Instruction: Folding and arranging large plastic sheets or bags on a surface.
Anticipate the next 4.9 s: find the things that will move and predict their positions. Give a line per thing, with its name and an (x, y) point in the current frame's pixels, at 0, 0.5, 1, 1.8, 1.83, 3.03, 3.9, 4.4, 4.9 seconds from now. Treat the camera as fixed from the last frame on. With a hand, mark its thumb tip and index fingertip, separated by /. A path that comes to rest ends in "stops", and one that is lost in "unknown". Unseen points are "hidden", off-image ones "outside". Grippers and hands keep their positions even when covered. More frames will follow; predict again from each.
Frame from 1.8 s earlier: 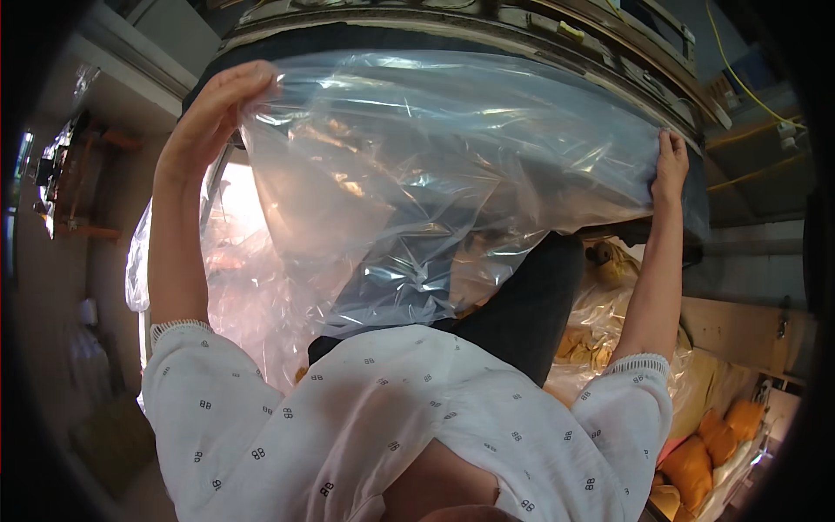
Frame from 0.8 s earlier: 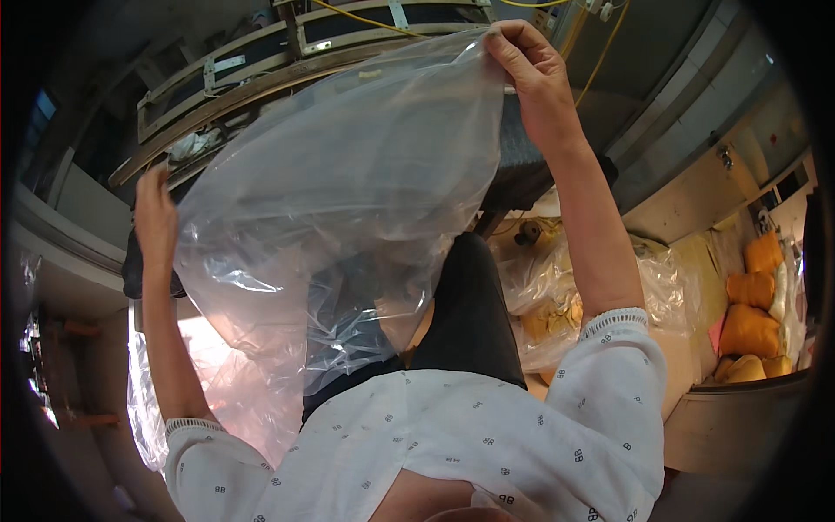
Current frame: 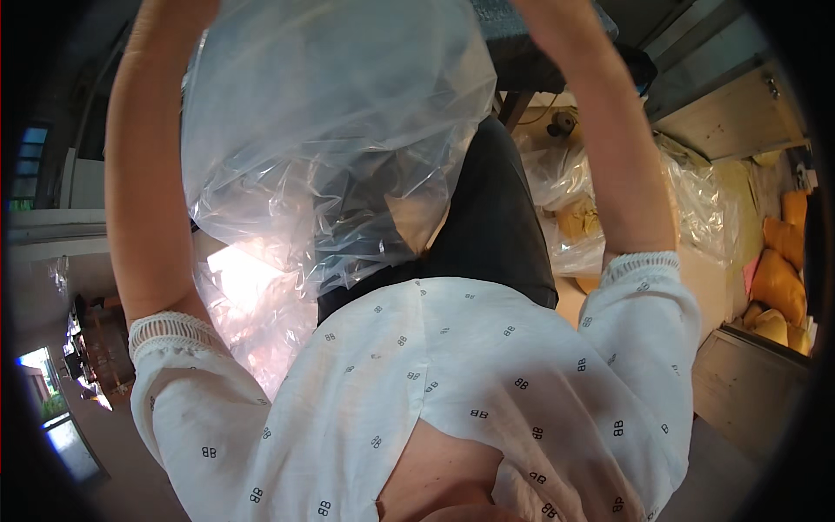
large clear plastic bag: (333, 117) (282, 105) (241, 116) (194, 45) (194, 36) outside (380, 1) (368, 110) (358, 125)
right hand: outside (479, 65)/(480, 51) (481, 64)/(469, 60) unknown

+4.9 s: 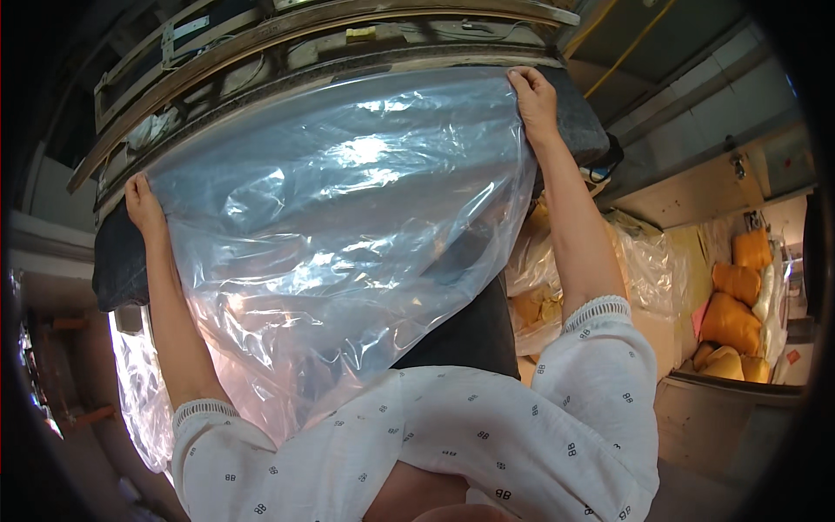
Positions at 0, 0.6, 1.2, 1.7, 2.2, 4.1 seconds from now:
large clear plastic bag: (346, 222) (328, 234) (305, 260) (284, 264) (274, 261) (291, 264)
left hand: (140, 173)/(143, 174) (130, 191)/(131, 190) (131, 214)/(130, 215) (112, 200)/(110, 204) (127, 202)/(119, 213) (149, 201)/(119, 210)
right hand: (512, 74)/(509, 74) (497, 80)/(497, 79) (491, 114)/(495, 116) (421, 131)/(426, 132) (419, 134)/(431, 120) (446, 104)/(449, 112)

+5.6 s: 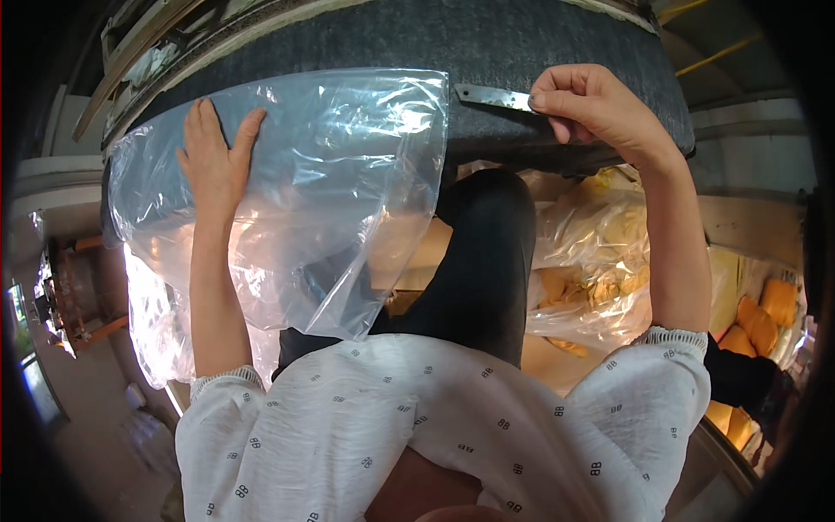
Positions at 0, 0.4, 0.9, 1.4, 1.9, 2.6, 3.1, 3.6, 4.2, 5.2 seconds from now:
large clear plastic bag: (294, 196) (294, 196) (294, 197) (291, 196) (270, 190) (284, 179) (283, 187) (279, 183) (241, 189) (228, 179)
thin metal blade: (498, 98) (476, 103) (488, 107) (461, 93) (444, 79) (428, 74) (429, 73) (452, 64) outside hidden
right hand: (532, 101)/(537, 114) (516, 108)/(522, 120) (528, 108)/(531, 120) (499, 99)/(501, 110) (478, 84)/(485, 97) (463, 75)/(470, 88) (462, 65)/(468, 77) (482, 54)/(492, 68) outside (365, 62)/(351, 57)

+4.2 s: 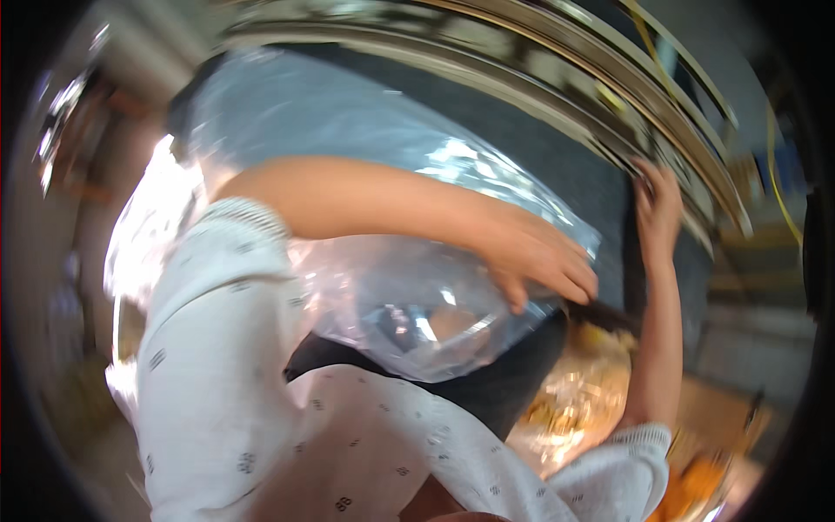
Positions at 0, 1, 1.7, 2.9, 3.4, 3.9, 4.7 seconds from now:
large clear plastic bag: (391, 228) (330, 182) (321, 180) (333, 203) (305, 204) (356, 189) (302, 194)
left hand: (518, 307)/(585, 299) (241, 61)/(228, 60) (243, 46)/(235, 45) (210, 46)/(213, 40) (175, 42)/(181, 35) (170, 53)/(173, 50) (193, 58)/(194, 58)
right hand: (633, 175)/(635, 159) (526, 178)/(518, 166) (529, 174)/(527, 161) (563, 214)/(576, 205) (596, 235)/(603, 228) (570, 224)/(566, 212) (589, 201)/(587, 199)

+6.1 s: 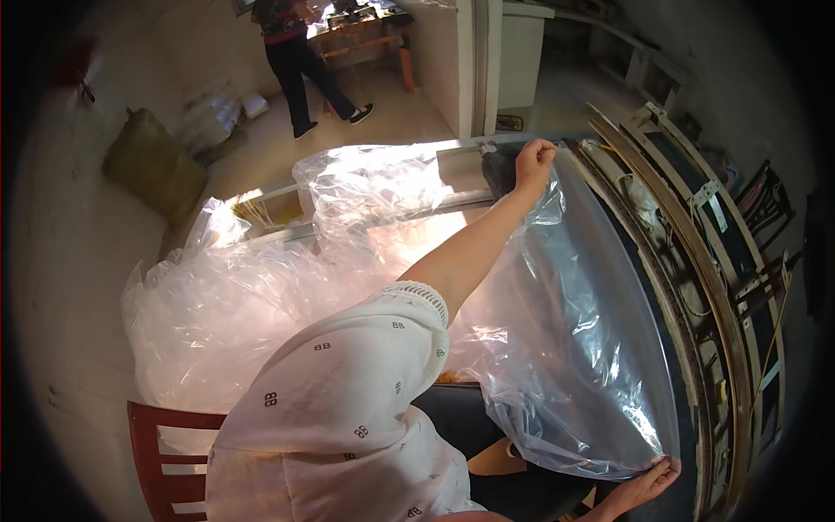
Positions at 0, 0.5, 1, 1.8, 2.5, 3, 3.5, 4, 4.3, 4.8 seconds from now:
large clear plastic bag: (574, 326) (575, 318) (578, 317) (573, 320) (570, 321) (570, 320) (566, 319) (577, 346) (556, 415) (551, 418)
left hand: (552, 152)/(551, 150) (553, 151)/(553, 149) (552, 149)/(552, 148) (553, 149)/(552, 147) (553, 149)/(553, 148) (554, 149)/(553, 148) (550, 149)/(552, 148) (581, 191)/(583, 179) (671, 288)/(681, 274) (698, 307)/(712, 304)
right hand: (670, 461)/(668, 456) (674, 457)/(669, 453) (673, 457)/(670, 453) (673, 457)/(672, 452) (673, 456)/(670, 452) (673, 456)/(671, 452) (673, 454)/(671, 449) (661, 431)/(661, 432) outside outside

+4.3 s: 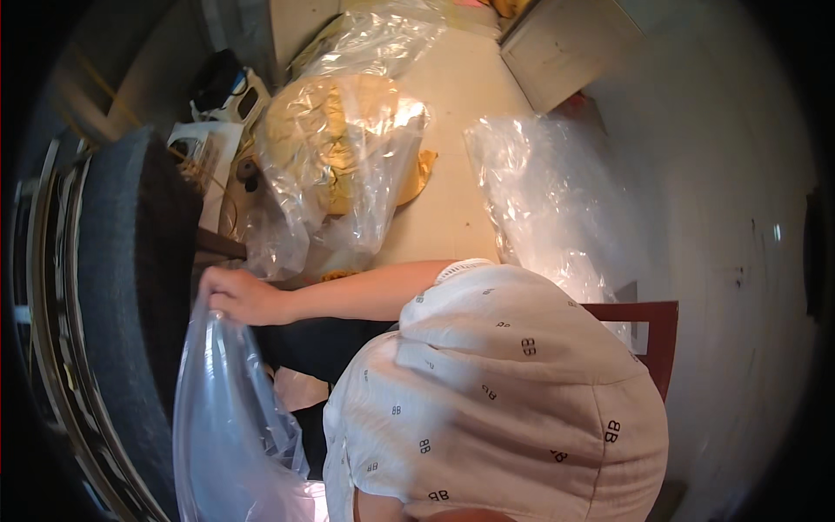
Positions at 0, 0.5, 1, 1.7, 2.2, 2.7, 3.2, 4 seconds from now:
large clear plastic bag: (235, 424) (239, 413) (244, 463) (239, 469) (243, 457) (240, 454) (246, 455) (212, 365)
left hand: (127, 458)/(117, 462) (98, 426)/(86, 426) outside outside outside outside outside (133, 464)/(126, 452)
right hand: (212, 305)/(211, 300) (248, 293)/(246, 289) (254, 297)/(251, 294) (218, 281)/(212, 275) (213, 299)/(208, 296) (217, 307)/(215, 309) (214, 318)/(212, 315) (366, 4)/(362, 8)

